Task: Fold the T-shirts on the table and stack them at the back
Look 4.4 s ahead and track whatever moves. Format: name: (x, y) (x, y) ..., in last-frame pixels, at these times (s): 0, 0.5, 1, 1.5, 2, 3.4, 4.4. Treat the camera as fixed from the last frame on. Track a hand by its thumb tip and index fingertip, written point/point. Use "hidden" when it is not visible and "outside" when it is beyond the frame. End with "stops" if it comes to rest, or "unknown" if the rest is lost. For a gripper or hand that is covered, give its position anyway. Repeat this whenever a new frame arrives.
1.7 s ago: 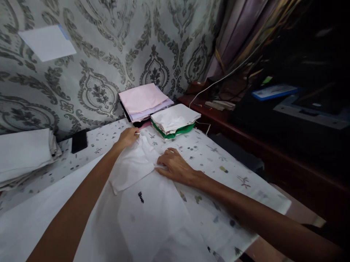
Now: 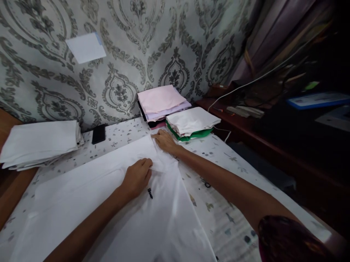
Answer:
white T-shirt with small black logo: (112, 204) (112, 207) (112, 213) (113, 218) (112, 222) (124, 207) (124, 208)
left hand: (148, 170)/(151, 170) (145, 171)/(148, 172) (134, 175)/(134, 175) (124, 176)/(128, 174) (116, 180)/(123, 177) (65, 191)/(59, 192) (41, 182)/(40, 183)
right hand: (156, 138)/(152, 137) (157, 137)/(153, 135) (153, 158)/(156, 155) (161, 168)/(155, 167) (166, 167)/(156, 166) (141, 147)/(142, 140) (137, 149)/(140, 140)

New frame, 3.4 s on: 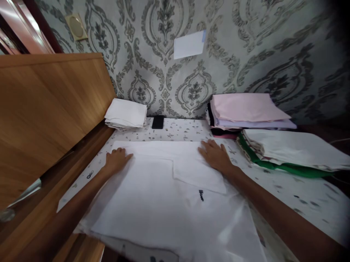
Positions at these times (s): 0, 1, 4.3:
white T-shirt with small black logo: (167, 191) (166, 191) (155, 172)
left hand: (133, 153)/(127, 151) (118, 139)/(116, 140) (115, 165)/(116, 165)
right hand: (199, 148)/(200, 142) (194, 149)/(197, 141) (259, 187)/(250, 191)

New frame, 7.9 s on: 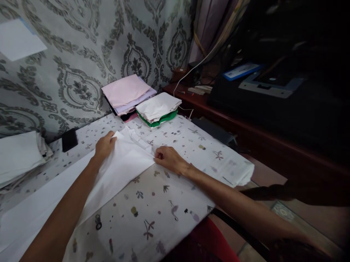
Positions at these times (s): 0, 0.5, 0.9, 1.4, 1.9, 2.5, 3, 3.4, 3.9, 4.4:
white T-shirt with small black logo: (94, 178) (92, 179) (90, 182) (89, 187) (92, 184) (91, 184) (86, 187) (85, 189) (90, 184) (89, 184)
left hand: (116, 138)/(116, 138) (117, 138)/(116, 137) (116, 138)/(117, 138) (109, 147)/(110, 143) (97, 157)/(97, 153) (14, 261)/(22, 248) outside outside outside outside
right hand: (157, 160)/(158, 162) (155, 152)/(150, 151) (152, 158)/(148, 160) (119, 143)/(117, 143) (117, 146)/(117, 142) (112, 152)/(111, 149) (103, 158)/(103, 153) stops

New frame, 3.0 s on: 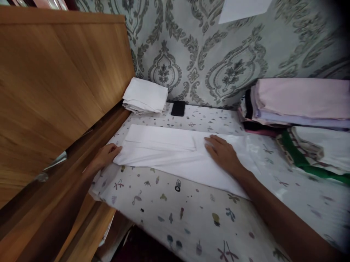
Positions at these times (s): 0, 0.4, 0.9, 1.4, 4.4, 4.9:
left hand: (122, 148)/(117, 154) (122, 141)/(117, 145) (130, 142)/(123, 144) (126, 132)/(123, 133) (128, 147)/(124, 147) (124, 143)/(125, 143)
right hand: (207, 145)/(204, 139) (207, 145)/(204, 139) (208, 145)/(205, 139) (208, 145)/(205, 139) (280, 198)/(279, 199) (275, 196)/(276, 198)

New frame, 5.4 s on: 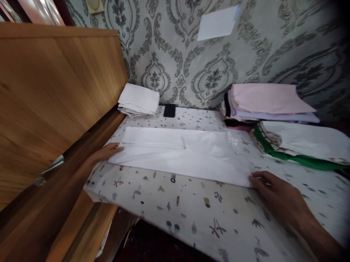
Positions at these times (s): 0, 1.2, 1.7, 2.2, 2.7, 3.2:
right hand: (250, 176)/(251, 177) (180, 150)/(178, 152) (175, 147)/(171, 147) (141, 140)/(140, 142) (141, 136)/(139, 137) (140, 134)/(139, 135)

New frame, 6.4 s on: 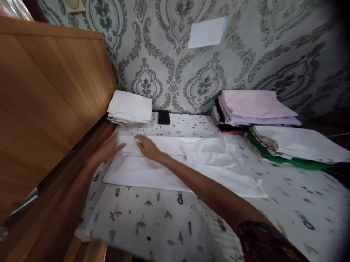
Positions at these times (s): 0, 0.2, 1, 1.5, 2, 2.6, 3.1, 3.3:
left hand: (127, 145)/(124, 134) (133, 149)/(131, 140) (128, 157)/(122, 158) (118, 140)/(132, 154) (112, 165)/(115, 158) (115, 164)/(117, 156) (119, 162)/(120, 156) (119, 160)/(119, 155)
right hand: (137, 143)/(133, 138) (154, 142)/(152, 137) (129, 159)/(127, 155) (123, 155)/(122, 157) (124, 158)/(122, 159) (132, 177)/(129, 171) (134, 185)/(130, 178) (134, 185)/(130, 178)

